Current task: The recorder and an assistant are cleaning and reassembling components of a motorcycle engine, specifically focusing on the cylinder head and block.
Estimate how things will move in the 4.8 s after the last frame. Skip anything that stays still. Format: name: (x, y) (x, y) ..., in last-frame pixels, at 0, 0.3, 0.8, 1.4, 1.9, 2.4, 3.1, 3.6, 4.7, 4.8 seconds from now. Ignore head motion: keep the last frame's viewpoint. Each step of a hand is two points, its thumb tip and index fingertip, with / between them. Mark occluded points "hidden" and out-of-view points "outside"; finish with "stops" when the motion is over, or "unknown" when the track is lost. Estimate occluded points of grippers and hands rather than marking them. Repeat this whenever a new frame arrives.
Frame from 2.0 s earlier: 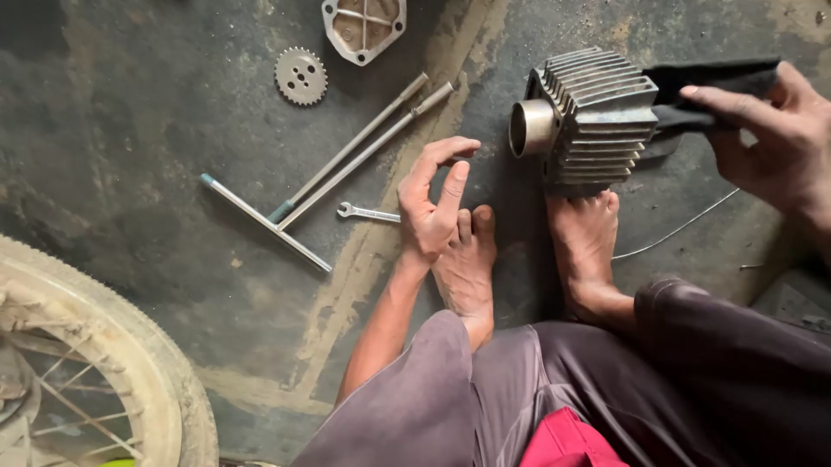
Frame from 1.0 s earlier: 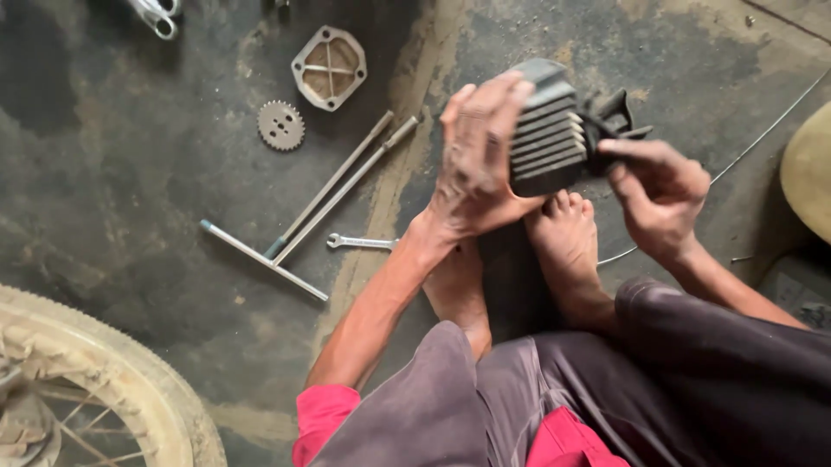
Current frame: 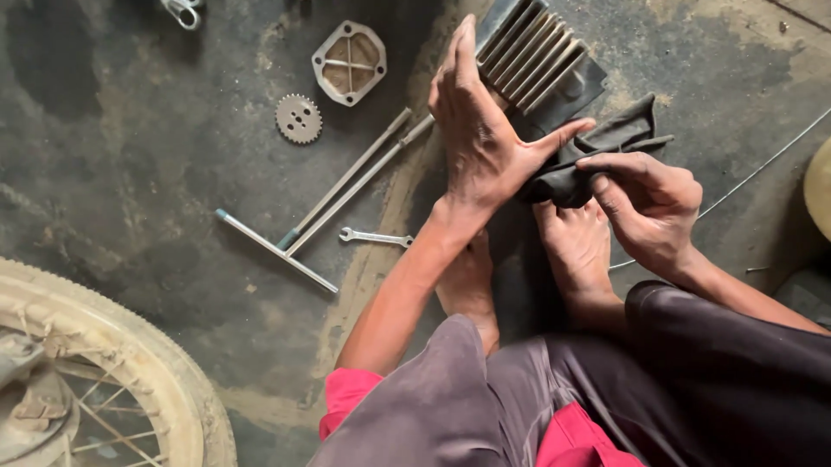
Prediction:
finned metal engine cylinder block: (535, 65) (545, 63) (545, 63) (545, 63) (492, 130) (510, 76) (519, 69) (522, 86) (517, 72) (521, 71)
dark grey cleaning rag: (597, 156) (596, 157) (522, 205) (482, 221) (461, 163) (460, 83) (502, 145) (438, 150) (456, 98) (452, 99)
left hand: (589, 123)/(467, 34) (490, 175)/(455, 153) (465, 231)/(492, 238) (487, 238)/(490, 222) (496, 173)/(471, 150) (470, 74)/(442, 47) (521, 170)/(521, 162) (472, 171)/(464, 155) (460, 102)/(467, 111) (469, 119)/(469, 119)
right hand: (597, 178)/(590, 161) (610, 183)/(604, 163) (593, 197)/(554, 141) (528, 200)/(514, 171) (504, 165)/(527, 97) (518, 105)/(551, 33) (512, 107)/(539, 31) (514, 120)/(535, 49) (510, 106)/(531, 29) (514, 104)/(534, 27)

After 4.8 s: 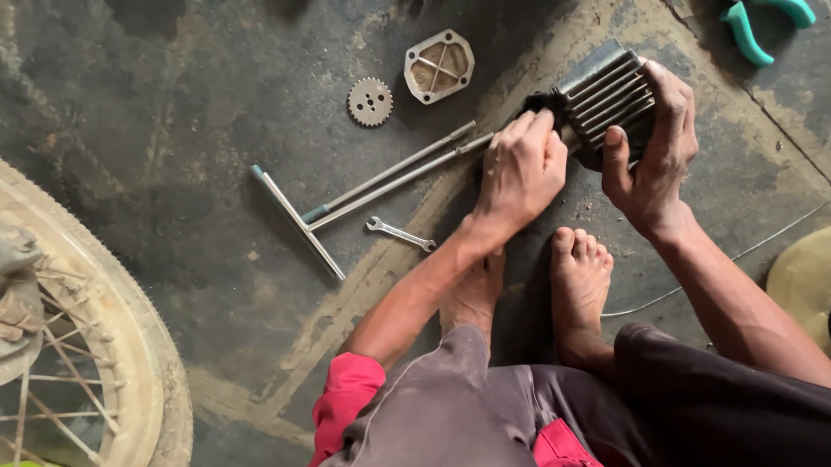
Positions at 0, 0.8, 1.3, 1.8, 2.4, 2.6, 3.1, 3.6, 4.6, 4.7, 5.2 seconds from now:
finned metal engine cylinder block: (608, 104) (609, 96) (610, 99) (597, 102) (597, 101) (597, 101) (596, 91) stops
dark grey cleaning rag: (540, 109) (532, 137) (547, 131) (534, 171) (559, 193) (569, 197) (578, 183) (557, 150) (578, 164) (577, 164) (519, 164)
left hand: (551, 130)/(547, 131) (580, 187)/(572, 139) (566, 182)/(541, 119) (556, 184)/(569, 137) (574, 181)/(577, 150) (583, 185)/(588, 158) (583, 173)/(593, 155) (600, 189)/(589, 167) (632, 205)/(607, 192) (637, 207)/(606, 187) (531, 176)/(514, 175)
right hand: (610, 123)/(652, 64) (613, 121)/(650, 62) (616, 120)/(655, 64) (606, 121)/(643, 62) (606, 121)/(642, 62) (607, 122)/(643, 64) (608, 107)/(638, 56) stops

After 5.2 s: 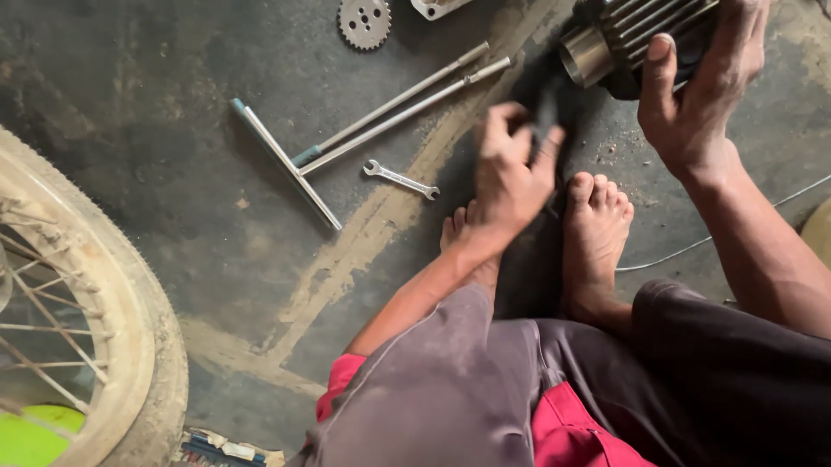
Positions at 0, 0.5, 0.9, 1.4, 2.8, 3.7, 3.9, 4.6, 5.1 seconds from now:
finned metal engine cylinder block: (643, 29) (645, 33) (645, 38) (639, 33) (644, 30) (639, 41) (634, 45) (619, 37) (621, 44)
dark grey cleaning rag: (545, 117) (555, 106) (566, 126) (544, 116) (548, 133) (540, 77) (576, 110) (518, 84) (481, 112)
left hand: (558, 131)/(538, 130) (563, 86)/(545, 80) (560, 112)/(558, 84) (530, 69)/(542, 52) (536, 91)/(532, 90) (542, 110)/(540, 115) (574, 133)/(578, 101) (518, 127)/(523, 84) (459, 129)/(476, 103)
right hand: (658, 44)/outside (659, 48)/outside (659, 44)/outside (653, 45)/outside (660, 44)/outside (665, 48)/outside (667, 42)/outside (670, 45)/outside (674, 58)/(732, 14)

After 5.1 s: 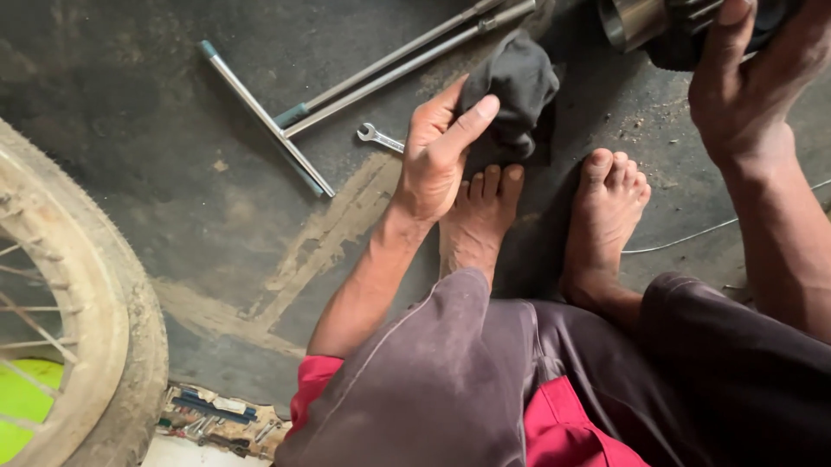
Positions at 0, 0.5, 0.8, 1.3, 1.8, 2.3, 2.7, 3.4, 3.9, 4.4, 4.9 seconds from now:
finned metal engine cylinder block: (678, 21) (671, 24) (666, 25) (668, 26) (688, 27) (702, 20) (692, 21) (687, 35) (676, 32) (674, 19) (675, 13)
dark grey cleaning rag: (517, 88) (526, 91) (524, 101) (576, 38) (596, 37) (592, 96) (590, 114) (584, 114) (579, 126) (547, 136) (558, 123)
left hand: (490, 105)/(512, 77) (501, 136)/(520, 80) (516, 114)/(508, 102) (546, 74)/(584, 33) (577, 56)/(600, 27) (632, 76)/(627, 74) (640, 80)/(679, 26) (570, 48)/(612, 22) (575, 68)/(592, 22) (540, 121)/(558, 74) (547, 54)/(589, 6)
right hand: (733, 42)/outside (720, 39)/outside (715, 42)/outside (735, 29)/outside (756, 14)/(735, 24) (766, 38)/(783, 7) (751, 15)/outside (746, 34)/outside (739, 27)/(746, 10) (739, 16)/outside (749, 1)/outside

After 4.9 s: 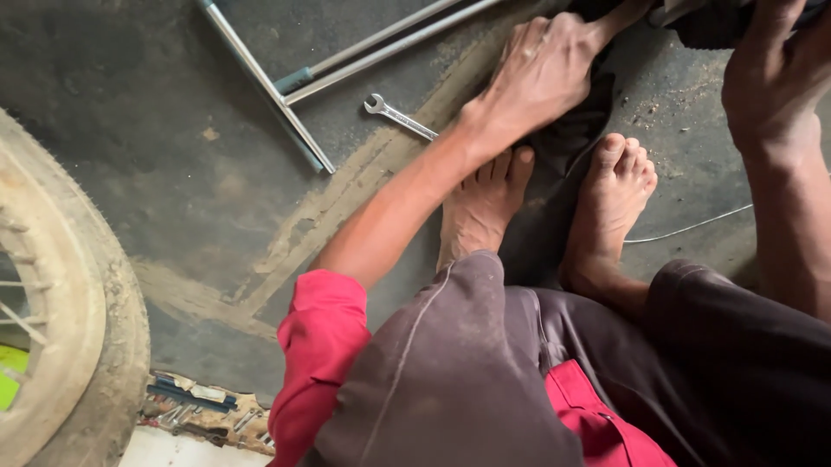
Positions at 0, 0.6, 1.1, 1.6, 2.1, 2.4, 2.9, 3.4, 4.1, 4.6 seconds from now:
finned metal engine cylinder block: (709, 17) (714, 19) (723, 18) (709, 17) (711, 21) (718, 21) (721, 26) (719, 39) (742, 18) (717, 34)
dark grey cleaning rag: (578, 119) (592, 105) (595, 123) (602, 50) (605, 60) (606, 64) (623, 71) (638, 64) (648, 54) (614, 68)
left hand: (575, 45)/outside (611, 49)/outside (636, 81)/outside (559, 27)/(580, 2) unknown
right hand: (784, 12)/outside (789, 11)/outside (799, 11)/outside (780, 22)/outside (780, 23)/outside (785, 28)/outside (785, 35)/outside (783, 40)/outside (790, 36)/(807, 6) (763, 54)/outside

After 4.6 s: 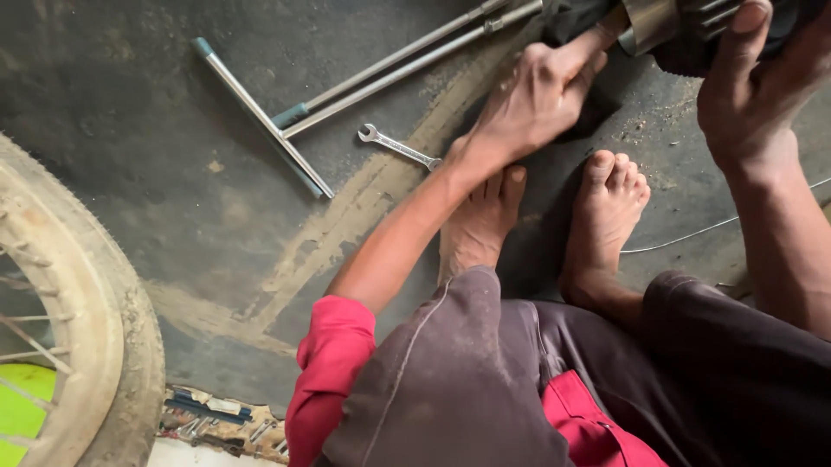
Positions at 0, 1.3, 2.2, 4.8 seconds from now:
dark grey cleaning rag: (587, 71) (592, 41) (598, 96) (582, 92)
left hand: (599, 60)/(616, 11) (596, 84)/(618, 36) (629, 51)/(635, 2) (578, 62)/(596, 22)
right hand: (740, 41)/outside (764, 13)/outside (756, 21)/outside unknown

